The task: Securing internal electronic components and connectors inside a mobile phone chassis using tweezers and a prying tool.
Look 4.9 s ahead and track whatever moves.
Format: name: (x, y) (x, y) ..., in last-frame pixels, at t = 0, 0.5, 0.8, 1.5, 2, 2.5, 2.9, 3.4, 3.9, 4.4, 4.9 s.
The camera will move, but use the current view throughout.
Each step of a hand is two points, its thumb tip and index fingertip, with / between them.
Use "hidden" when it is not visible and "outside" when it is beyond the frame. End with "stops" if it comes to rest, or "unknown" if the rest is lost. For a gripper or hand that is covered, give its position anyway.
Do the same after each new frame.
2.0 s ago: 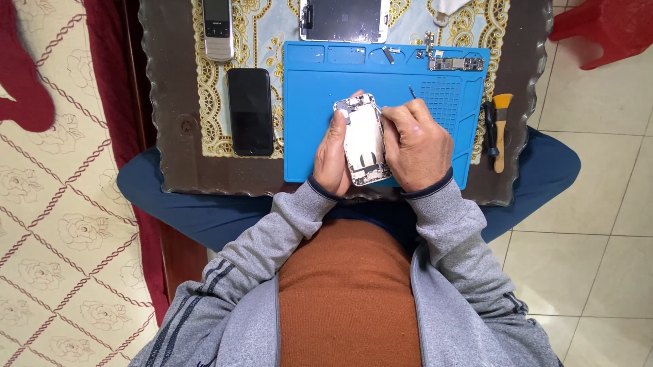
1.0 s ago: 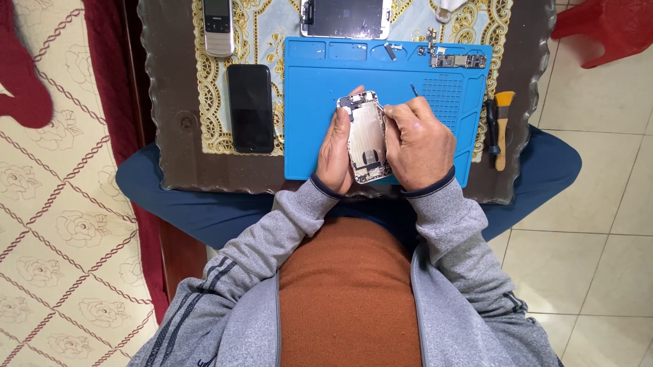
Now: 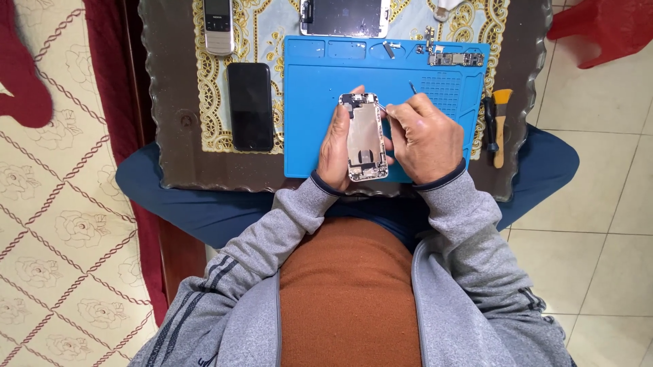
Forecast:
open silver phone chassis: (364, 137) (362, 136) (361, 136) (361, 135) (361, 135) (362, 135) (362, 135) (362, 134) (360, 134) (358, 129) (348, 121)
metal tweezers: (387, 112) (387, 111) (388, 112) (386, 113) (386, 112) (388, 112) (387, 112) (385, 111) (396, 110) (419, 111) (368, 120)
left hand: (337, 106)/(358, 88) (334, 103)/(362, 88) (335, 103)/(363, 90) (338, 106)/(363, 90) (339, 104)/(363, 88) (341, 105)/(364, 89) (340, 105)/(364, 89) (340, 105)/(363, 89) (339, 104)/(365, 88) (349, 111)/(364, 100) (354, 119)/(340, 96)
right hand: (392, 111)/(389, 113) (395, 113)/(392, 113) (396, 112)/(394, 112) (394, 111)/(389, 110) (393, 111)/(391, 110) (394, 111)/(391, 111) (394, 114)/(390, 112) (392, 111)/(387, 111) (405, 115)/(396, 98) (429, 120)/(421, 100) (382, 126)/(374, 110)

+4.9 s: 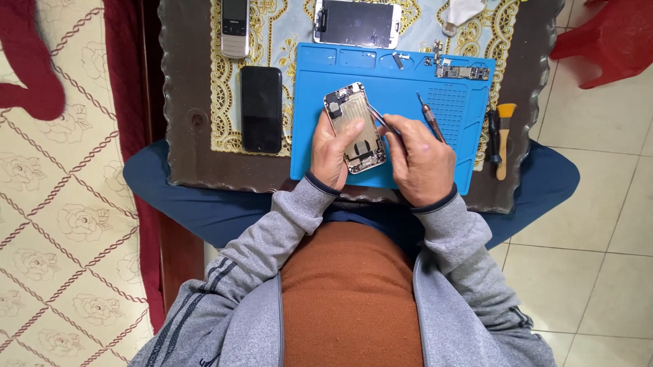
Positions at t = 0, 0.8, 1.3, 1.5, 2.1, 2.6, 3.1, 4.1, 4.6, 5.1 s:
open silver phone chassis: (355, 127) (357, 131) (361, 133) (359, 135) (362, 137) (364, 137) stops
metal tweezers: (386, 122) (388, 118) (432, 113) (461, 114) (441, 102) (441, 102) hidden hidden hidden hidden
brown precision screwdriver: (431, 119) (431, 119) (431, 119) (431, 119) (429, 122) (403, 95) (390, 92) (387, 99) stops
left hand: (362, 126)/(349, 103) (354, 116)/(356, 106) (365, 121)/(364, 105) (366, 123)/(363, 107) (369, 128)/(365, 113) (377, 131)/(373, 119) (379, 131)/(374, 118) (377, 131)/(374, 118) (371, 132)/(372, 113) (371, 129)/(369, 118)
right hand: (390, 133)/(383, 116) (391, 126)/(382, 109) (429, 125)/(426, 110) (456, 119)/(460, 109) (428, 140)/(440, 137) (426, 110)/(430, 106) (419, 104)/(420, 104) (417, 92)/(412, 85) (412, 91)/(412, 75) (411, 90)/(412, 66)

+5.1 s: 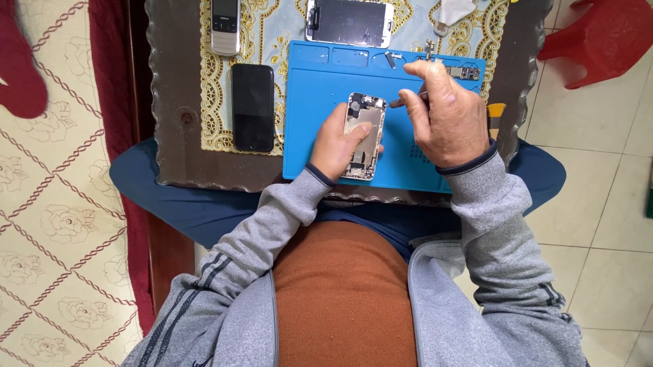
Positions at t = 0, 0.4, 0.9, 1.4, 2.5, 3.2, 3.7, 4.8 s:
left hand: (367, 129)/(365, 118) (365, 143)/(341, 101) (369, 174)/(356, 141) (369, 175)/(359, 146) stops
right hand: (408, 90)/(410, 66) (406, 87)/(407, 65) (408, 89)/(404, 69) (412, 95)/(398, 71) (412, 96)/(399, 68) (410, 92)/(399, 66) (412, 95)/(398, 69) (407, 94)/(399, 74)

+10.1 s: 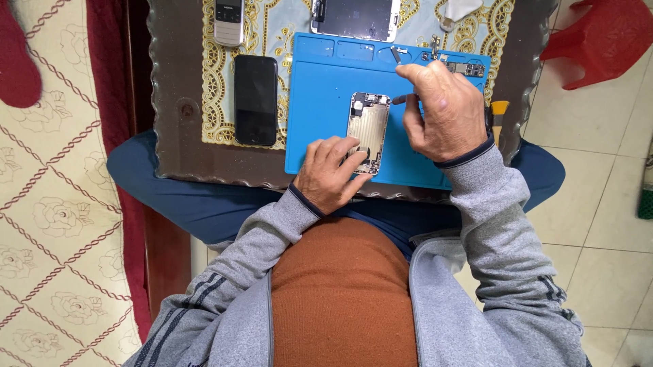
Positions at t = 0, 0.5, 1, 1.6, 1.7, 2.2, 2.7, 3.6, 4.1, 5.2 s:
right hand: (418, 95)/(403, 68) (417, 89)/(405, 67) (416, 92)/(404, 72) (411, 94)/(398, 76) (410, 93)/(399, 75) (406, 91)/(400, 82) (398, 94)/(393, 86) (405, 85)/(394, 65) (403, 80)/(397, 69) (407, 85)/(397, 66)

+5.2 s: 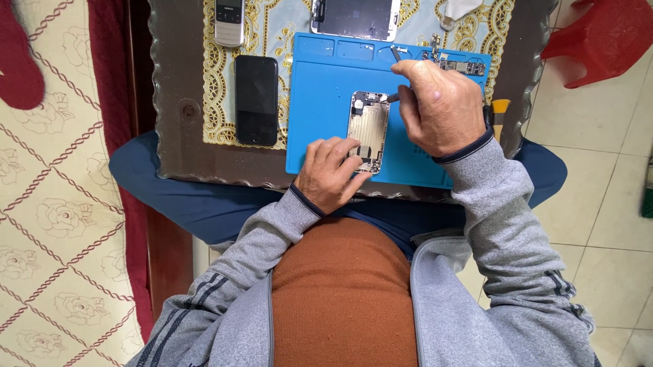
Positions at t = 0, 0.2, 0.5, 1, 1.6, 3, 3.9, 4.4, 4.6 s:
metal tweezers: hidden hidden hidden hidden (452, 114) (452, 114) (422, 118) (398, 131) (396, 131)
brown precision screwdriver: (395, 98) (397, 97) (396, 98) (396, 98) (372, 104) (431, 134) (429, 128) stops
left hand: (368, 170)/(359, 161) (368, 170)/(359, 161) (368, 170)/(359, 162) (368, 170)/(359, 161) (345, 142)/(335, 129) (361, 147)/(357, 123) (374, 180)/(370, 144) stops
right hand: (408, 86)/(397, 66) (411, 92)/(399, 67) (411, 90)/(398, 71) (412, 91)/(399, 70) (379, 97)/(373, 95) (430, 145)/(432, 134) (425, 132)/(431, 129) (398, 140)/(404, 134) (397, 139)/(401, 134)

